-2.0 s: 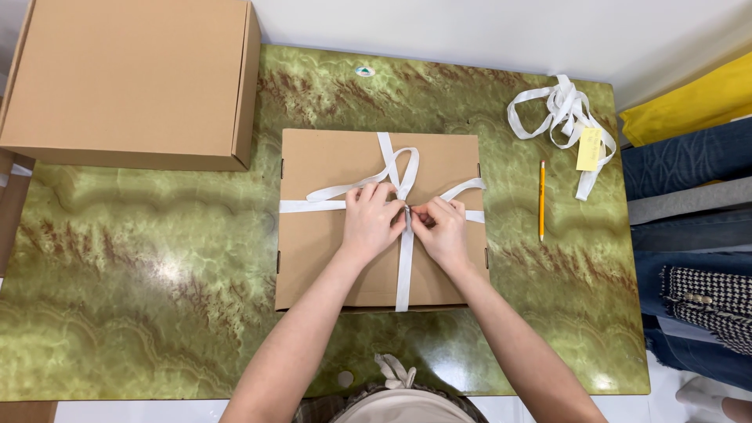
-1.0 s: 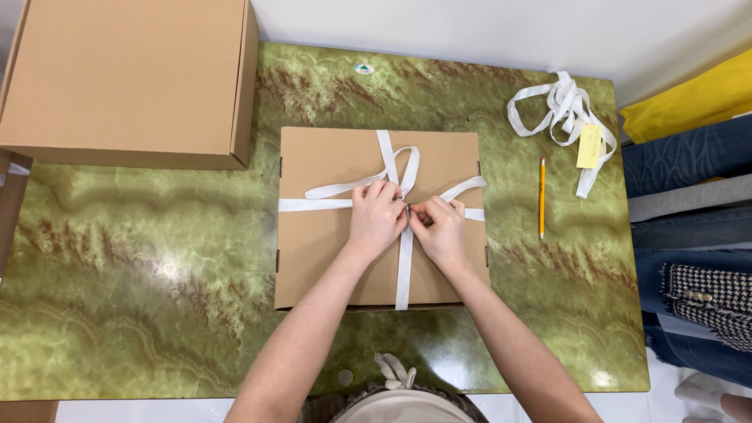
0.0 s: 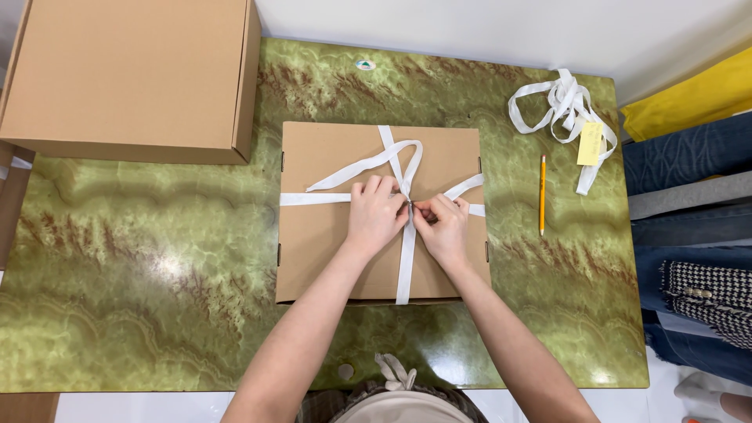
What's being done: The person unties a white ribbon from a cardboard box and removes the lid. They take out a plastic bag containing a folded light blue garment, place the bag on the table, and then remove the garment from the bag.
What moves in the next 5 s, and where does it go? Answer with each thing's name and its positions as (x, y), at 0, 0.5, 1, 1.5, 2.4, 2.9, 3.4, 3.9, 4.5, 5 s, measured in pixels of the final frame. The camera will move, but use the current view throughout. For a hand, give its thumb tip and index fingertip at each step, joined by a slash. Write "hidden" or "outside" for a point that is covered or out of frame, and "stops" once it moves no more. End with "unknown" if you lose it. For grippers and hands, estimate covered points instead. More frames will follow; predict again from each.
left hand: (402, 208)/(399, 204) (402, 209)/(400, 205) (402, 208)/(400, 207) (403, 211)/(406, 201) (403, 205)/(405, 201) (401, 205)/(403, 203) (402, 206)/(404, 202) (404, 208)/(407, 202) (405, 200)/(404, 199) (391, 204)/(388, 188)
right hand: (416, 209)/(415, 208) (415, 209)/(414, 208) (416, 210)/(415, 209) (417, 209)/(416, 208) (420, 211)/(418, 210) (420, 209)/(424, 203) (418, 208)/(417, 206) (420, 209)/(419, 208) (423, 206)/(422, 206) (430, 213)/(431, 204)

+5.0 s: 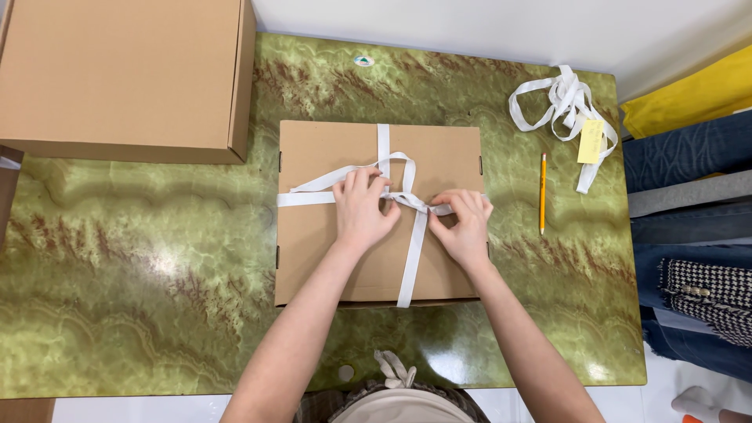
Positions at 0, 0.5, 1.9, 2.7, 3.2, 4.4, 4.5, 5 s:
white ribbon: (410, 201) (407, 195) (389, 206) (414, 206) (418, 207) (383, 200) (382, 197) (362, 182)
left hand: (391, 205)/(388, 189) (383, 192)/(382, 189) (324, 199)/(312, 209) (401, 149)/(407, 152) (417, 134)/(398, 127) (366, 207)/(354, 203) (359, 200)/(353, 201) (313, 196)/(309, 206)
right hand: (430, 214)/(432, 206) (429, 204)/(430, 206) (434, 229)/(448, 228) (455, 237)/(448, 228) (493, 237)/(480, 224) (462, 229)/(479, 196) (414, 227)/(416, 188) (412, 179)/(414, 190)

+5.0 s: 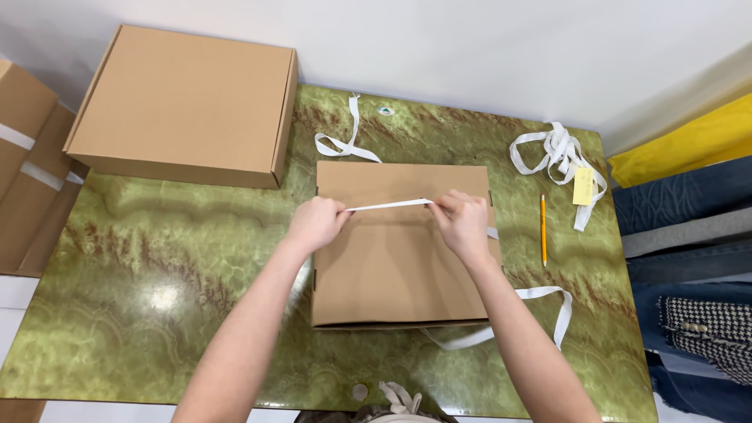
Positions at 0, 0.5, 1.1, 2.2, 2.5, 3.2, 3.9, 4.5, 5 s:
white ribbon: (389, 204) (387, 182) (386, 169) (402, 163) (395, 159) (410, 155) (407, 160) (404, 183) (430, 149)
left hand: (346, 215)/(341, 224) (361, 190)/(352, 207) (369, 160)/(357, 179) (331, 188)/(327, 209) (327, 136)/(322, 168) (330, 179)/(323, 204) (364, 176)/(352, 201) (380, 130)/(364, 167) (342, 181)/(328, 205)
right hand: (432, 205)/(434, 214) (412, 184)/(401, 195) (384, 205)/(383, 202) (474, 130)/(482, 172) (439, 177)/(434, 160) (479, 126)/(491, 174) (444, 141)/(462, 176) (432, 155)/(423, 114) (522, 100)/(517, 153)

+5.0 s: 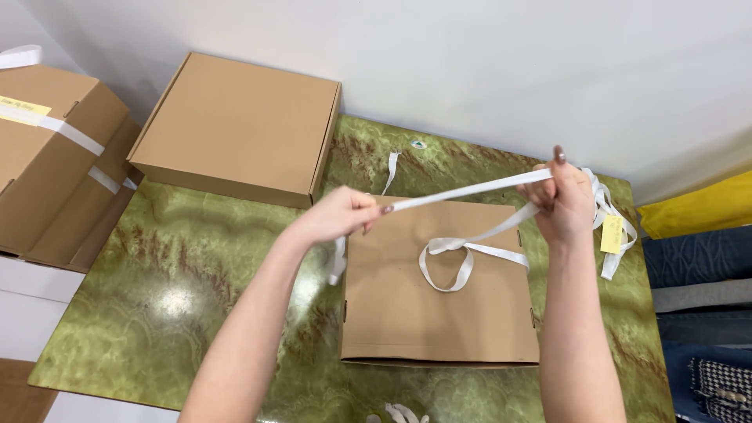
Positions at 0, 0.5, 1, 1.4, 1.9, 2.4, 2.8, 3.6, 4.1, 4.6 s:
white ribbon: (470, 190) (426, 245) (448, 214) (468, 210) (479, 208) (457, 230) (436, 257) (553, 239) (566, 261) (540, 235)
brown cardboard box: (436, 280) (436, 280) (436, 280) (436, 280) (436, 280) (436, 280) (436, 280) (436, 280) (456, 287) (487, 290)
left hand: (383, 213)/(368, 234) (431, 191)/(418, 212) (440, 224)/(429, 182) (487, 235)/(473, 248) (446, 203)/(425, 224) (451, 178)/(431, 201) (483, 199)/(478, 197) (494, 290)/(490, 286) (473, 209)/(465, 228) (536, 215)/(535, 209)
right hand: (563, 152)/(554, 201) (427, 238)/(430, 166) (452, 181)/(456, 206) (514, 124)/(514, 160) (582, 195)/(577, 220) (492, 246)/(492, 234) (434, 250)/(464, 176) (647, 153)/(626, 201) (593, 229)/(591, 215) (510, 224)/(518, 233)

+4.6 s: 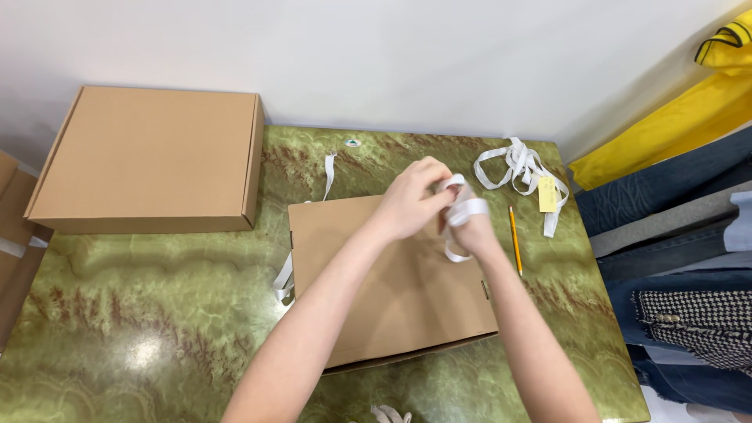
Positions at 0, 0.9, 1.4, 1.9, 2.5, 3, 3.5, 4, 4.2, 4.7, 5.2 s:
white ribbon: (462, 211) (594, 206) (531, 216) (541, 204) (641, 208) (549, 208) (619, 186) (601, 191) (518, 208) (542, 169) (524, 163)
left hand: (452, 194)/(450, 188) (481, 238)/(478, 257) (518, 182)/(511, 204) (497, 208)/(510, 170) (472, 241)/(467, 261) (546, 175)/(535, 195) (470, 242)/(479, 210) (490, 167)/(483, 191) (505, 154)/(495, 175) (476, 238)/(469, 215) (472, 256)/(469, 219)
right hand: (435, 206)/(445, 213) (617, 155)/(607, 204) (497, 235)/(514, 195) (499, 193)/(501, 224) (748, 128)/(689, 200) (513, 215)/(521, 203) (589, 147)/(578, 209) (546, 189)/(537, 170) (485, 202)/(494, 184) (509, 145)/(481, 170) (488, 145)/(468, 184)

